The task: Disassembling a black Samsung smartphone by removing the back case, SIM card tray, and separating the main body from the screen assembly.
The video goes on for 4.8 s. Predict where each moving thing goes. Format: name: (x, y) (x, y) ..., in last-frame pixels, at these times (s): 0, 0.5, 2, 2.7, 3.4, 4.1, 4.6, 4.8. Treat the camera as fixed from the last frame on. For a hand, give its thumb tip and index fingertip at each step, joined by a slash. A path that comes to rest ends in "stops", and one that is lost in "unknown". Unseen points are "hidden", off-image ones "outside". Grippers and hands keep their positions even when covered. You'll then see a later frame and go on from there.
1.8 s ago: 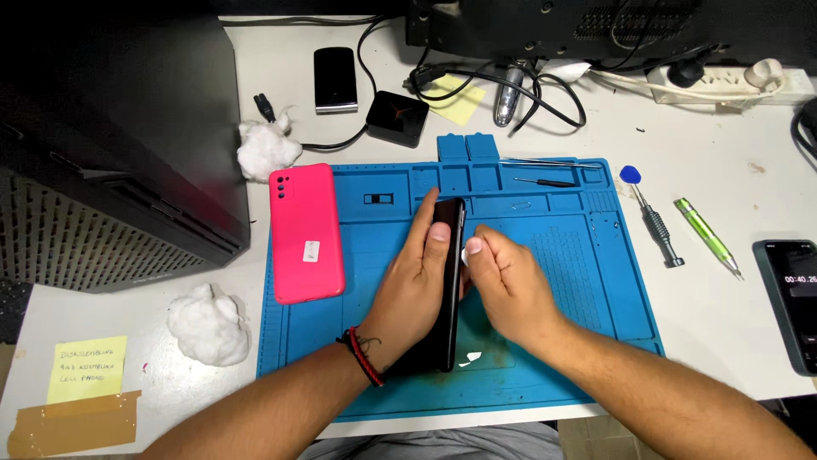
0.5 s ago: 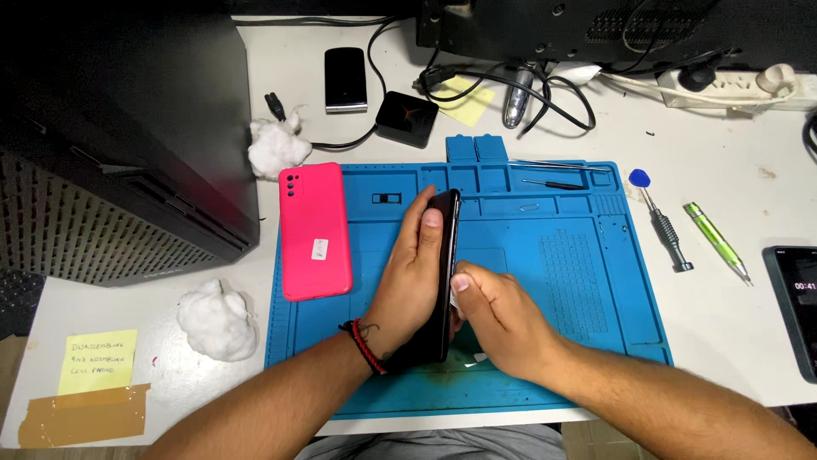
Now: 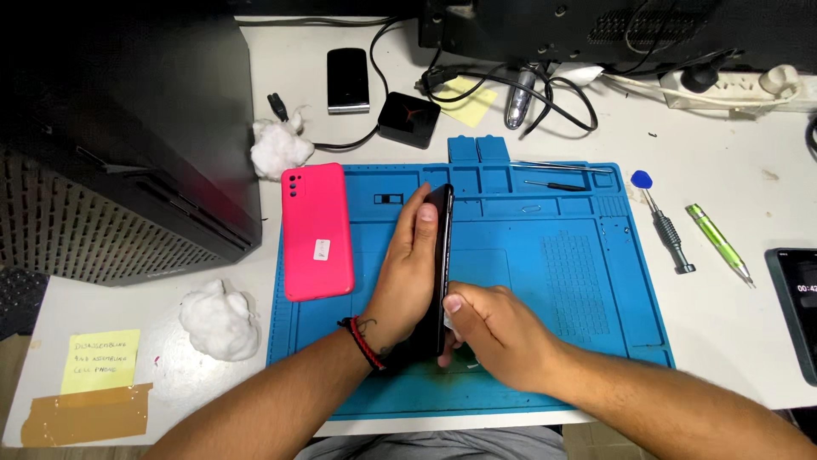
black Samsung smartphone: (439, 272) (433, 261) (423, 245) (418, 244) (430, 242) (422, 239) (428, 236) (429, 239)
white plastic pry pick: (449, 319) (460, 292) (457, 298) (454, 305) (456, 296) (443, 310) stops
left hand: (424, 208)/(426, 187) (457, 223)/(409, 196) (450, 215)/(413, 186) (442, 212)/(409, 181) (449, 219)/(434, 187) (447, 219)/(419, 182) (444, 217)/(434, 216) (447, 218)/(441, 231)
right hand: (447, 298)/(452, 338) (450, 299)/(456, 333) (452, 305)/(460, 339) (442, 318)/(456, 345) (445, 302)/(447, 337) (448, 319)/(465, 337) (443, 307)/(455, 340) (436, 310)/(451, 344)

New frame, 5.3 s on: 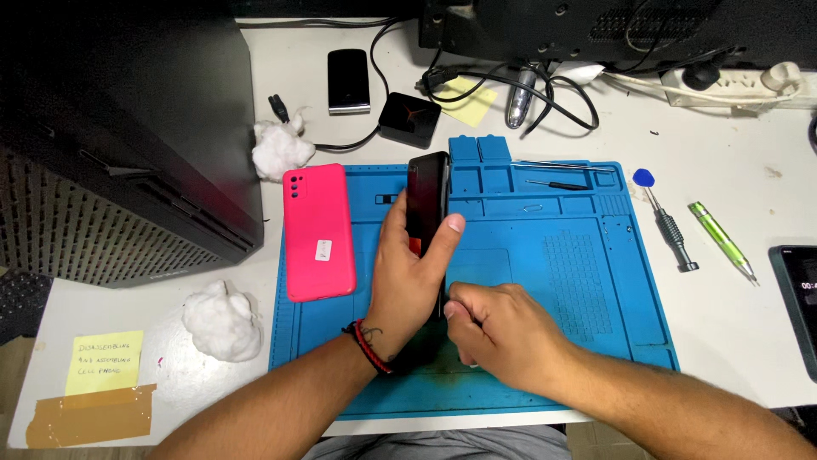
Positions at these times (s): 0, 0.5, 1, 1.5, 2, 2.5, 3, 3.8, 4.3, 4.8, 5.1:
black Samsung smartphone: (429, 234) (456, 261) (474, 280) (474, 287) (467, 292) (469, 289) (471, 293) (468, 298) (454, 304) stops
white plastic pry pick: (456, 288) (470, 268) (496, 253) (500, 246) (494, 256) (499, 256) (504, 250) (511, 238) (504, 219) (509, 230) (511, 235)
left hand: (454, 220)/(434, 190) (450, 222)/(435, 190) (470, 241)/(462, 194) (478, 248)/(460, 197) (497, 278)/(476, 199) (503, 278)/(470, 196) (501, 283)/(478, 200) (501, 282)/(483, 205) (490, 275)/(488, 209) (494, 282)/(502, 212) (496, 286)/(503, 220)
right hand: (452, 308)/(472, 336) (467, 265)/(470, 304) (493, 235)/(491, 277) (508, 228)/(501, 271) (505, 240)/(503, 280) (510, 237)/(514, 281) (512, 235)/(513, 273) (526, 224)/(518, 262) (526, 217)/(526, 210) (513, 236)/(524, 227) (510, 239)/(523, 236)

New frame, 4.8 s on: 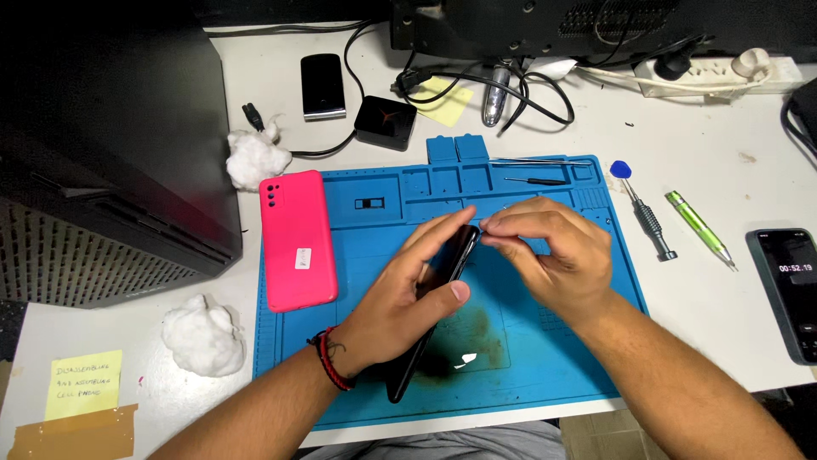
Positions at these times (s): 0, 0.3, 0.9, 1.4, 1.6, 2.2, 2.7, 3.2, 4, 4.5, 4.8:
black Samsung smartphone: (431, 313) (431, 314) (431, 318) (429, 319) (430, 319) (424, 316) (426, 313) (412, 284) (412, 284) (420, 293) (418, 286)
white plastic pry pick: (481, 231) (483, 236) (491, 244) (481, 242) (483, 242) (481, 241) (461, 264) (440, 290) (423, 301) stops
left hand: (468, 285)/(474, 213) (469, 288)/(476, 221) (472, 291)/(483, 221) (469, 287)/(473, 217) (472, 287)/(476, 218) (466, 288)/(475, 223) (467, 297)/(476, 223) (430, 230)/(426, 189) (436, 236)/(424, 188) (450, 250)/(433, 191) (446, 243)/(429, 189)
right hand: (485, 237)/(495, 228) (483, 240)/(494, 236) (491, 246)/(500, 249) (491, 242)/(489, 245) (491, 244)/(491, 247) (489, 255)/(491, 247) (492, 254)/(486, 250) (455, 285)/(438, 298) (435, 312)/(429, 316) (441, 309)/(433, 315) (434, 311)/(428, 316)

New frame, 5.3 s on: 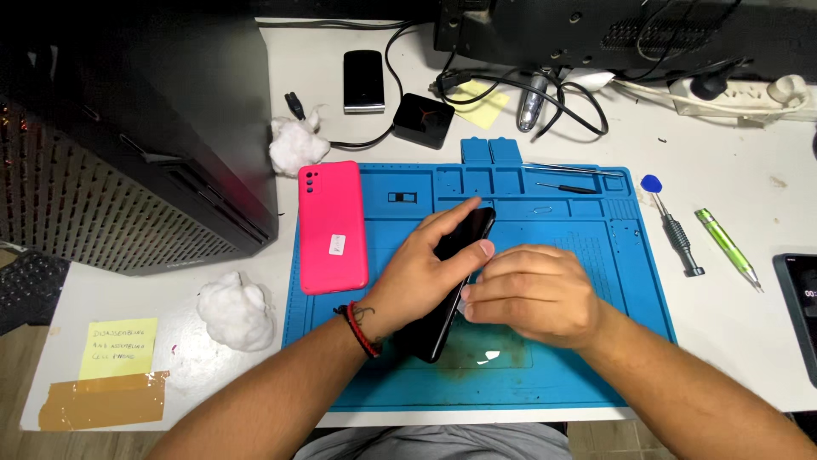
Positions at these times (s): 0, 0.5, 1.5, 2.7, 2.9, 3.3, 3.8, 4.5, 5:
black Samsung smartphone: (453, 286) (450, 280) (451, 279) (429, 248) (422, 239) (417, 229) (422, 218) (403, 221) (400, 222)
white plastic pry pick: (463, 304) (462, 300) (446, 336) hidden hidden hidden hidden (449, 299) (450, 298)
left hand: (488, 245)/(476, 194) (483, 242)/(469, 187) (478, 233)/(472, 194) (431, 190)/(439, 205) (425, 189)/(444, 215) (400, 193)/(455, 207) (411, 207)/(458, 222) (374, 215)/(433, 222) (368, 219)/(431, 221)
right hand: (479, 306)/(462, 312) (472, 310)/(468, 310) (463, 338)/(450, 343) (474, 284)/(477, 283) (474, 285)/(458, 289) (441, 308)/(454, 283) (475, 283)/(459, 265) (449, 307)/(453, 306) (451, 300)/(455, 301)

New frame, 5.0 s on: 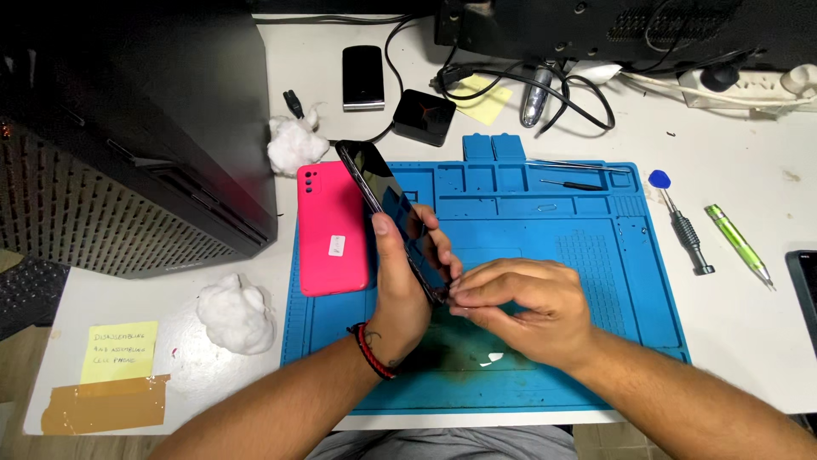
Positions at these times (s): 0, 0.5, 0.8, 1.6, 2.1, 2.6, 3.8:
black Samsung smartphone: (401, 222) (400, 224) (399, 220) (426, 277) (416, 293) (413, 291) (401, 293)
left hand: (368, 220)/(433, 221) (369, 220)/(433, 222) (372, 220)/(431, 223) (401, 275)/(453, 290) (397, 292)/(437, 299) (408, 288)/(432, 293) (392, 302)/(424, 298)
right hand: (454, 303)/(457, 305) (452, 306)/(459, 307) (449, 309)/(455, 311) (469, 385)/(466, 384) (460, 381)/(457, 381) (468, 375)/(461, 374) (464, 372)/(460, 375)

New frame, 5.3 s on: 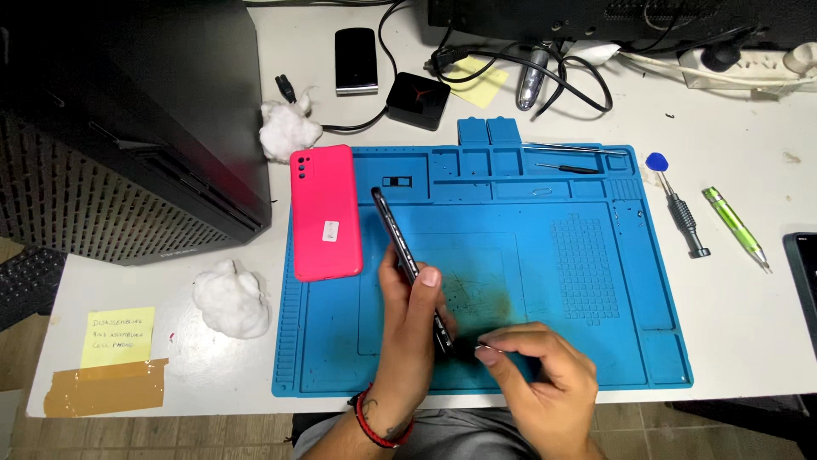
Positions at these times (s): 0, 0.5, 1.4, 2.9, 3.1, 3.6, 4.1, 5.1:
black Samsung smartphone: (412, 271) (418, 263) (416, 258) (454, 268) (458, 269) (463, 281) (462, 227) (450, 284)
white plastic pry pick: (481, 346) hidden hidden (529, 249) (517, 234) (521, 240) (511, 236) (490, 225)
left hand: (425, 270)/(413, 242) (413, 250)/(450, 279) (427, 258)/(438, 271) (458, 317)/(425, 241) (456, 316)/(434, 235) (427, 312)/(461, 241) (460, 273)/(407, 191) (456, 260)/(462, 243)
right hand: (482, 347)/(493, 350) (472, 338)/(461, 333) (461, 337)/(466, 339) (521, 259)/(513, 221) (508, 243)/(491, 223) (492, 243)/(486, 236) (496, 234)/(516, 261) (493, 220)/(496, 253)

